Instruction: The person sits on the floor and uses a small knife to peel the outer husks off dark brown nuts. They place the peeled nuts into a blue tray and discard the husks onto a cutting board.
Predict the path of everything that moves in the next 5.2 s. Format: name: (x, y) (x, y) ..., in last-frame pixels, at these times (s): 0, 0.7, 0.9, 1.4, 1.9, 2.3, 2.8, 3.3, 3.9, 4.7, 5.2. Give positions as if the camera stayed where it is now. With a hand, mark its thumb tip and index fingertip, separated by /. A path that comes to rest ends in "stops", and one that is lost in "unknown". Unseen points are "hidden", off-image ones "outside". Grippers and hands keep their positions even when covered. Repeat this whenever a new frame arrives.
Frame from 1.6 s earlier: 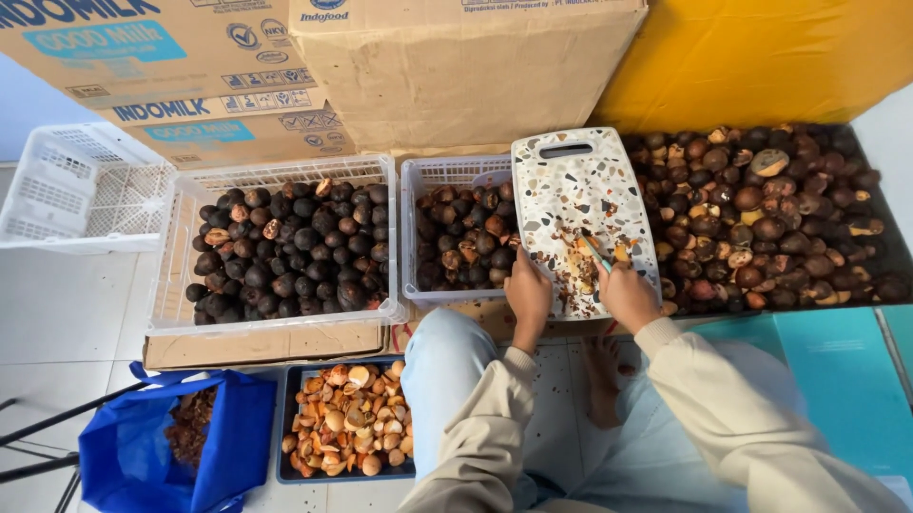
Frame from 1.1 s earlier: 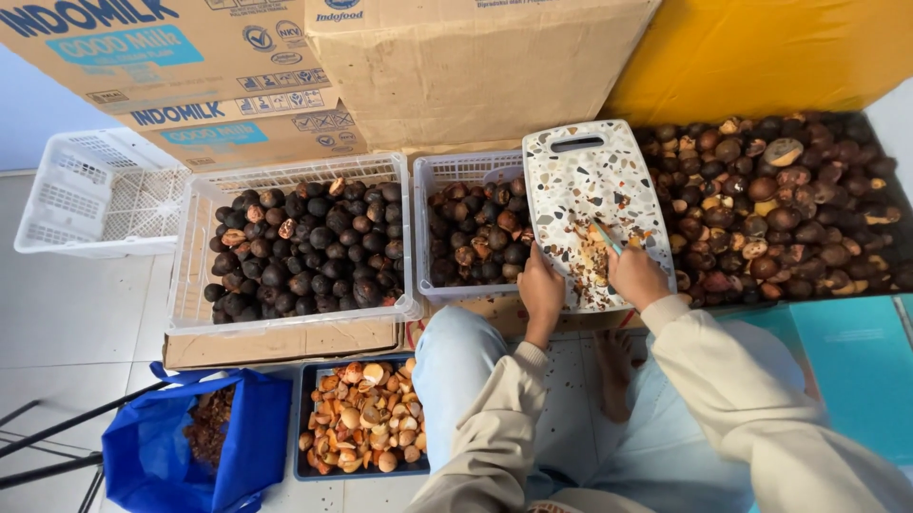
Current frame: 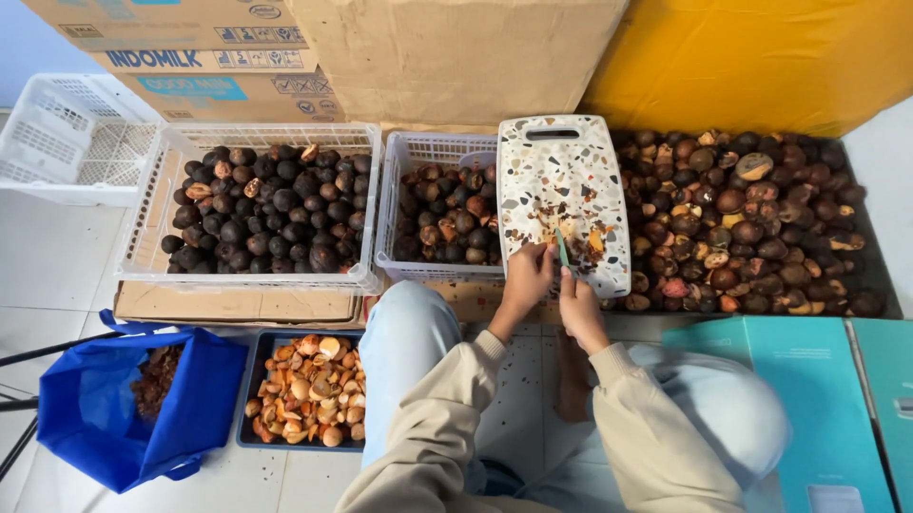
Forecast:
small teal knife: (564, 256) (561, 254) (562, 255) (560, 253) (625, 245) (605, 247) (589, 241) (588, 240) (589, 251) (513, 267) (467, 264)
partly peeled orange-brown nut: (552, 241) (555, 235) (555, 237) (572, 243) (591, 250) (578, 252) (566, 244) (561, 249) (567, 254) (482, 290) hidden
left hand: (552, 247)/(552, 258) (553, 236)/(554, 252) (553, 237)/(554, 251) (543, 237)/(551, 258) (583, 248)/(593, 245) (571, 250)/(571, 268) (563, 240)/(567, 267) (549, 241)/(559, 278) (540, 235)/(552, 263) (459, 294)/(473, 280) (351, 337)/(357, 330)
right hand: (568, 269)/(557, 302) (566, 270)/(558, 283) (567, 271)/(555, 290) (564, 262)/(559, 298) (606, 243)/(596, 247) (585, 238)/(583, 270) (576, 241)/(574, 276) (576, 247)/(569, 276) (576, 239)/(560, 268) (485, 286)/(493, 284) (454, 279)/(452, 283)

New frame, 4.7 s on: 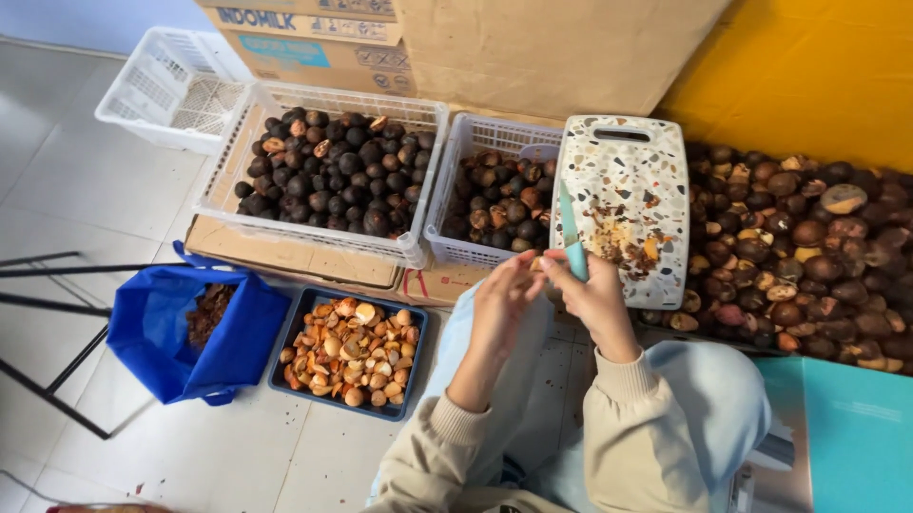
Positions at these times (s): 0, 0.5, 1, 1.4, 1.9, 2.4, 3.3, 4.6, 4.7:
small teal knife: (573, 245) (527, 236) (776, 233) (810, 256) (847, 281) (798, 286) (729, 243) (705, 264) (695, 267)
left hand: (515, 263)/(531, 253) (394, 301)/(400, 296) (374, 351)/(363, 356) (449, 292)/(450, 279) (500, 227)/(499, 216) (497, 218)/(493, 211) (576, 188)/(584, 176) (670, 235)/(677, 250) (665, 238)/(672, 254)
right hand: (543, 259)/(550, 260) (512, 248)/(509, 254) (793, 159)/(794, 182) (847, 73)/(833, 86) (808, 276)/(809, 285) (775, 291)/(772, 303) (713, 244)/(719, 261) (663, 260)/(686, 242) (660, 266)/(678, 249)

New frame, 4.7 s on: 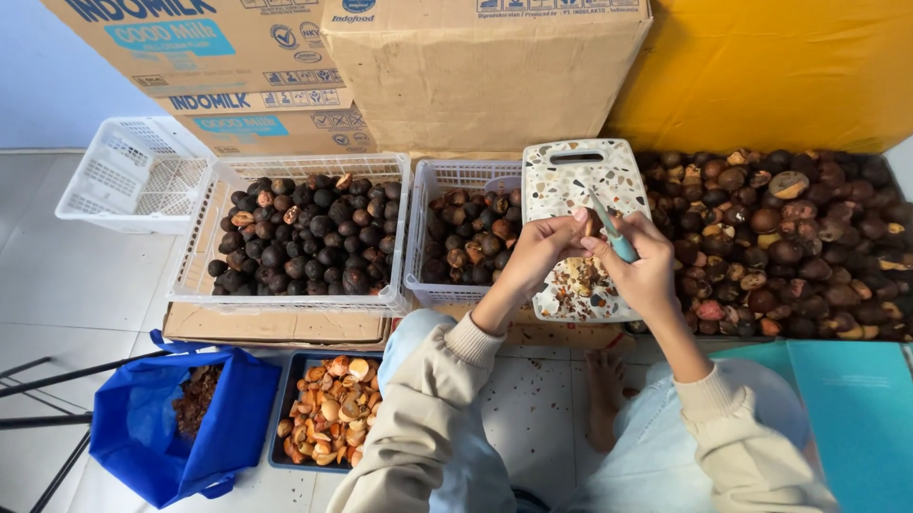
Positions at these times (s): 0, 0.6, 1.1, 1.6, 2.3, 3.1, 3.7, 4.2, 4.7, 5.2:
small teal knife: (615, 235) (602, 242) (631, 224) (614, 220) (647, 200) (592, 228) (588, 227) stops
brown nut with orange flesh: (589, 221) (581, 222) (588, 221) (580, 217) (582, 220) (578, 205) (577, 212) (572, 207) stops
left hand: (586, 215)/(598, 229) (576, 208)/(581, 226) (597, 225)/(596, 214) (580, 223)/(576, 203) (578, 222)/(581, 206) (567, 203)/(578, 181) (566, 211)/(579, 205) (563, 205)/(574, 196) stops
right hand: (586, 240)/(598, 222) (574, 242)/(584, 216) (597, 214)/(602, 215) (583, 213)/(589, 212) (618, 206)/(608, 215) (592, 236)/(595, 196) (589, 240)/(592, 196) (592, 240)/(591, 199) (593, 240)/(594, 199) (582, 245)/(585, 209)

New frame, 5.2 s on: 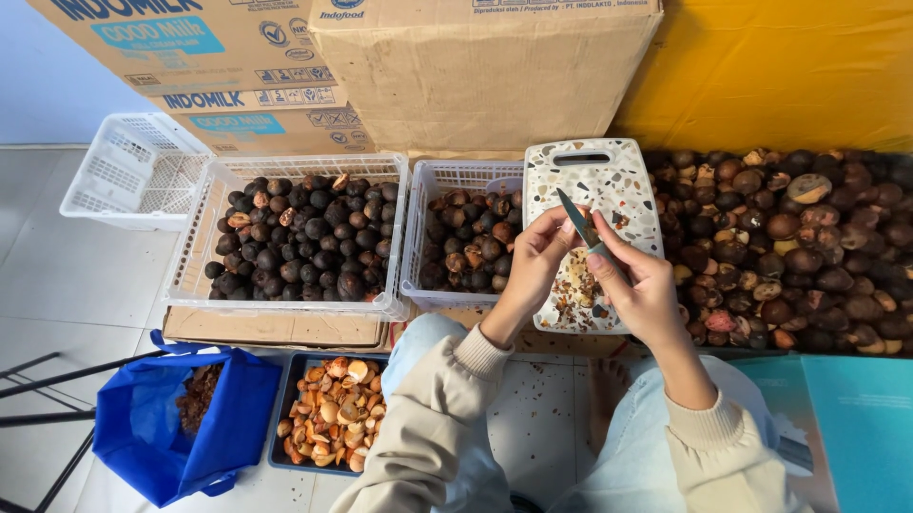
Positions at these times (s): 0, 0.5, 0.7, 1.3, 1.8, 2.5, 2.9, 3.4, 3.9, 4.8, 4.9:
small teal knife: (593, 245) (598, 233) (607, 232) (620, 229) (638, 226) (648, 217) (590, 240) (594, 234) (593, 243) stops
brown nut with orange flesh: (581, 221) (580, 221) (584, 223) (581, 229) (583, 221) (558, 206) (570, 210) (575, 217) (579, 224) stops
left hand: (573, 218)/(585, 203) (570, 219)/(582, 204) (571, 221)/(584, 207) (567, 222)/(583, 208) (586, 230)/(580, 211) (560, 212)/(557, 195) (577, 216)/(570, 195) (582, 228)/(572, 204) (588, 239)/(580, 212) (583, 238)/(576, 209) (580, 240)/(575, 210)
right hand: (593, 262)/(596, 223) (603, 244)/(603, 217) (611, 236)/(609, 211) (595, 234)/(597, 223) (598, 229)/(598, 234) (665, 205)/(639, 209) (596, 250)/(597, 203) (597, 247)/(586, 209) (597, 252)/(591, 213) stops

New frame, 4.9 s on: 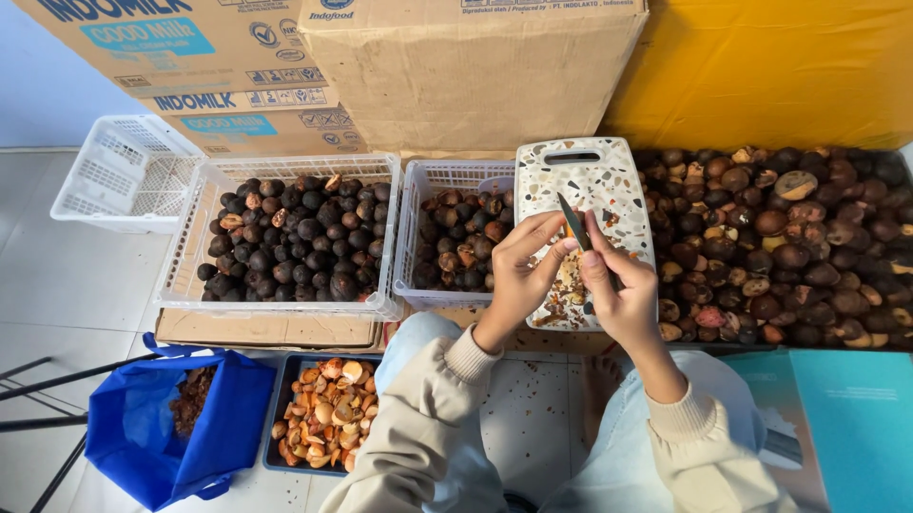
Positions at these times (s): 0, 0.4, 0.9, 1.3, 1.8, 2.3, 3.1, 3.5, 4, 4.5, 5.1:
small teal knife: (586, 245) (606, 244) (592, 247) (618, 254) (599, 251) (617, 253) (606, 246) (603, 252) (614, 250) (600, 251) (597, 243)
brown nut with orange flesh: (575, 225) (588, 228) (581, 230) (591, 230) (588, 233) (598, 237) (593, 242) (590, 240) (593, 238) (589, 237) (576, 217)
left hand: (574, 240)/(569, 211) (590, 242)/(585, 215) (585, 243)/(580, 216) (591, 243)/(590, 214) (589, 246)/(588, 219) (600, 250)/(597, 221) (596, 253)/(594, 229) (589, 251)/(590, 224) (595, 249)/(597, 223) (587, 251)/(588, 228) (578, 231)/(573, 206)
right hand: (593, 256)/(588, 219) (613, 245)/(601, 207) (597, 256)/(592, 217) (621, 252)/(606, 208) (603, 261)/(595, 221) (624, 243)/(595, 237) (609, 256)/(595, 226) (608, 261)/(598, 223) (622, 243)/(592, 232) (604, 262)/(594, 227) (603, 256)/(597, 215)

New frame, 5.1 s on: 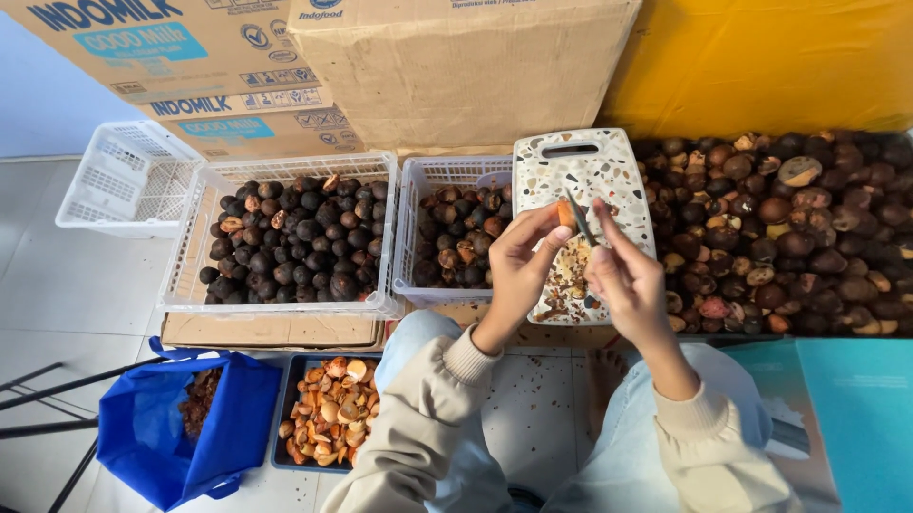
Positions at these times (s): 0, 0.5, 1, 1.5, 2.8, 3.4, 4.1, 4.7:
small teal knife: (591, 239) (588, 245) (573, 243) (606, 238) (610, 237) (591, 235) (585, 248) (585, 248)
right hand: (596, 252)/(590, 210) (595, 244)/(580, 210) (581, 254)/(583, 213) (612, 225)/(580, 223) (615, 220)/(587, 240) (596, 243)/(586, 214) (590, 258)/(584, 214) (590, 257)/(584, 212)

